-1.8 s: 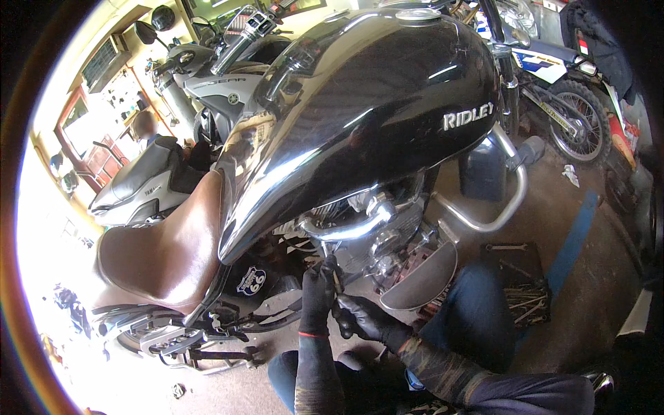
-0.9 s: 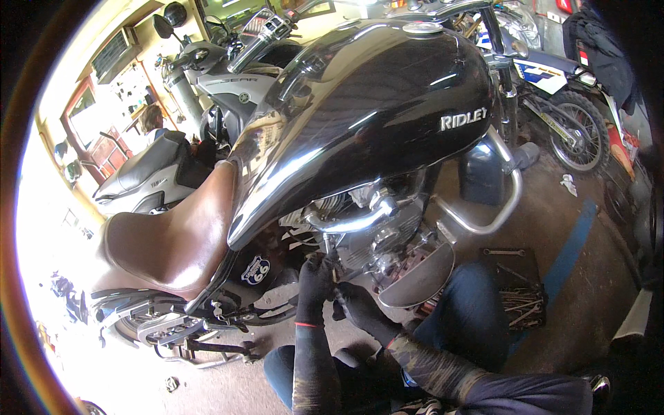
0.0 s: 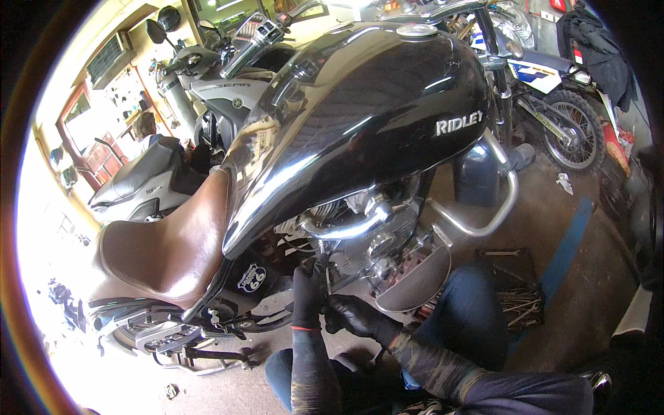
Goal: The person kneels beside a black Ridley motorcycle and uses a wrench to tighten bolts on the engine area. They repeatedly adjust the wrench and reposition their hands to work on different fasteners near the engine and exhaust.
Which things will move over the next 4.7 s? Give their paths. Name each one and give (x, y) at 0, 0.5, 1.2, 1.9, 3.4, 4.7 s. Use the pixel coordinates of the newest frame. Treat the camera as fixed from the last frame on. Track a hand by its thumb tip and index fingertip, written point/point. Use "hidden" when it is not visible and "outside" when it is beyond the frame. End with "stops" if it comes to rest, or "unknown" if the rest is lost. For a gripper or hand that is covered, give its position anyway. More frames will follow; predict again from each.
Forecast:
chrome socket wrench with extension: (327, 280) (331, 288) (333, 288) (332, 289) (377, 336) (377, 336)
left hand: (324, 258)/(328, 269) (327, 266)/(321, 268) (329, 260)/(323, 269) (328, 255)/(328, 266) (311, 254)/(314, 244) (331, 240)/(338, 228)
right hand: (327, 299)/(323, 312) (336, 296)/(327, 303) (338, 295)/(328, 307) (335, 295)/(326, 308) (341, 248)/(332, 233) (318, 220)/(337, 212)

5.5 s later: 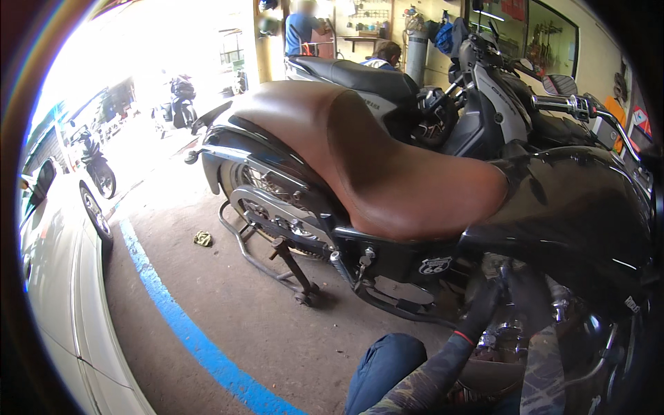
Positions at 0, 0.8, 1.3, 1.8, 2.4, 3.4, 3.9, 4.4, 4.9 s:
chrome socket wrench with extension: (423, 380) (423, 380) (423, 380) (423, 380) (423, 380) (423, 380) (396, 378) (403, 364) (483, 366)
left hand: (500, 288)/(506, 280) (494, 287)/(500, 277) (479, 281)/(498, 261) (497, 297)/(509, 280) (498, 299)/(503, 285) (463, 299)/(483, 274) (430, 338)/(432, 316) (446, 313)/(446, 302) (472, 294)/(474, 286)
right hand: (509, 270)/(517, 272) (510, 299)/(519, 282) (486, 397)/(494, 385) (485, 398)/(494, 386) (476, 394)/(482, 387) (417, 387)/(419, 387) (386, 377)/(389, 381) (396, 369)/(396, 369) (477, 377)/(471, 377)

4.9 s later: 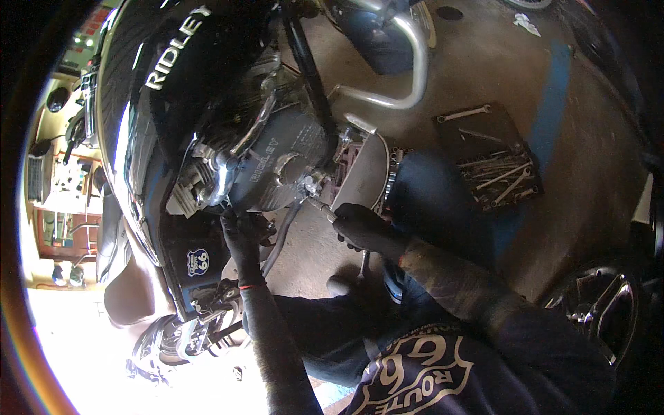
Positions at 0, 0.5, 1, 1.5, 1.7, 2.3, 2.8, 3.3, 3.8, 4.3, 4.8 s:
chrome socket wrench with extension: (325, 212) (306, 228) (304, 230) (266, 197) (260, 192) (258, 182) (276, 198) (294, 213) (264, 206) (259, 203) (253, 212)
left hand: (240, 214)/(239, 205) (234, 210)/(233, 207) (242, 214)/(239, 206) (254, 212)/(254, 206) (252, 214)/(245, 200) (258, 216)/(250, 199) (260, 210)/(256, 200) (249, 218)/(251, 204) (239, 205)/(249, 192) (234, 196)/(235, 193) (237, 195)/(237, 188)
right hand: (332, 225)/(334, 228) (318, 240)/(312, 227) (324, 243)/(323, 231) (286, 211)/(281, 196) (271, 197)/(264, 188) (253, 178)/(258, 171) (248, 175)/(253, 172) (293, 227)/(290, 220) (259, 221)/(254, 219) (258, 222)/(259, 217) (255, 226)/(253, 223)

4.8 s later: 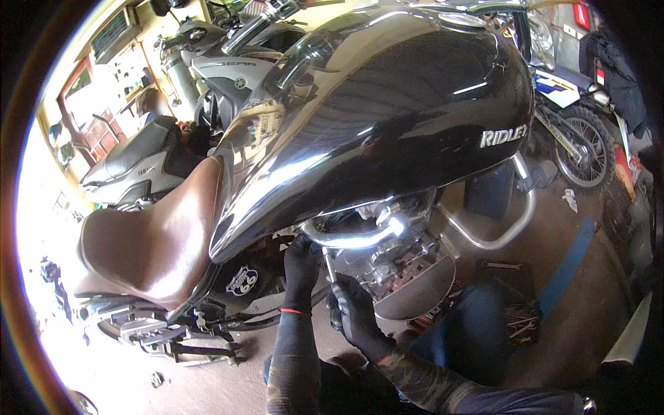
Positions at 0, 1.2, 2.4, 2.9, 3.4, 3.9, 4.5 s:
chrome socket wrench with extension: (331, 270) (328, 281) (328, 268) (330, 270) (329, 288) (332, 304) (330, 287)
left hand: (318, 243)/(320, 236) (316, 242)/(319, 239) (316, 243)/(319, 237) (330, 253)/(324, 248) (330, 248)/(329, 247) (330, 257)/(317, 261) (326, 261)/(330, 273)
right hand: (336, 285)/(330, 280) (333, 290)/(322, 297) (329, 280)/(324, 287) (324, 287)/(326, 289) (330, 309)/(318, 314) (336, 304)/(321, 309) (331, 312)/(325, 313)

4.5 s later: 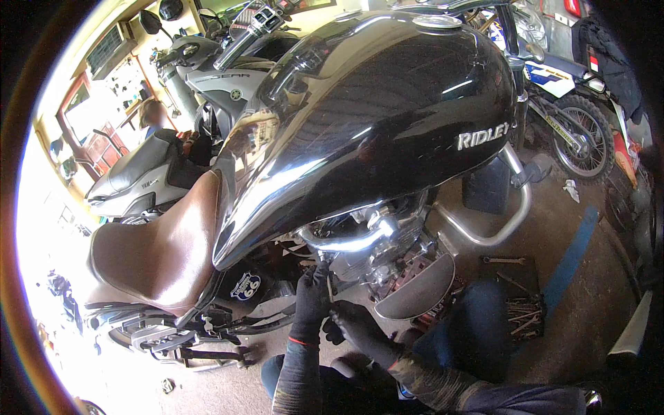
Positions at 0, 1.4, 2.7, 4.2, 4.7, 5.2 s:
chrome socket wrench with extension: (330, 288) (320, 272) (321, 270) (316, 269) (320, 306) hidden
left hand: (325, 264)/(330, 276) (326, 283)/(324, 294) (323, 278)/(330, 285) (321, 281)/(315, 290) (326, 316)/(330, 325) (324, 292)/(317, 284)
right hand: (332, 313)/(327, 314) (377, 287)/(374, 289) (376, 301)/(377, 296) (367, 307)/(369, 301) (368, 308)/(371, 305) (367, 309)/(364, 300)

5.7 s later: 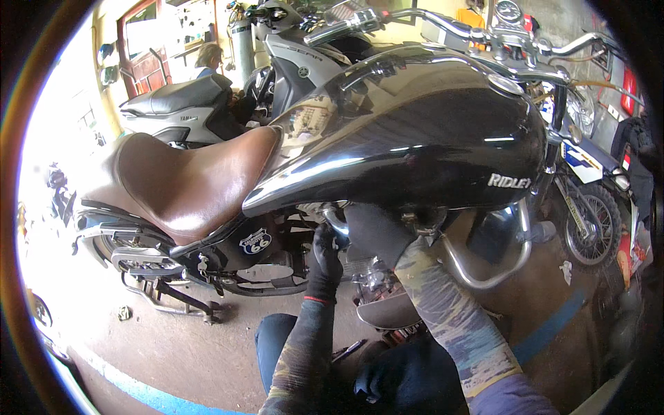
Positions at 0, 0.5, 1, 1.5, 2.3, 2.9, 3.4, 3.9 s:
chrome socket wrench with extension: hidden hidden hidden hidden hidden hidden (315, 318) (341, 290)
left hand: (333, 236)/(341, 228) (325, 233)/(342, 229) (333, 235)/(345, 226) (329, 229)/(346, 221) (286, 251)/(291, 234) (229, 278)/(224, 269) (277, 272)/(272, 266) (337, 258)/(344, 240)
right hand: (346, 227)/(346, 216) (329, 208)/(347, 212) (329, 207)/(351, 219) (331, 210)/(352, 219) (335, 299)/(340, 290) (320, 350)/(316, 361) (311, 317)/(311, 327) (336, 289)/(332, 297)

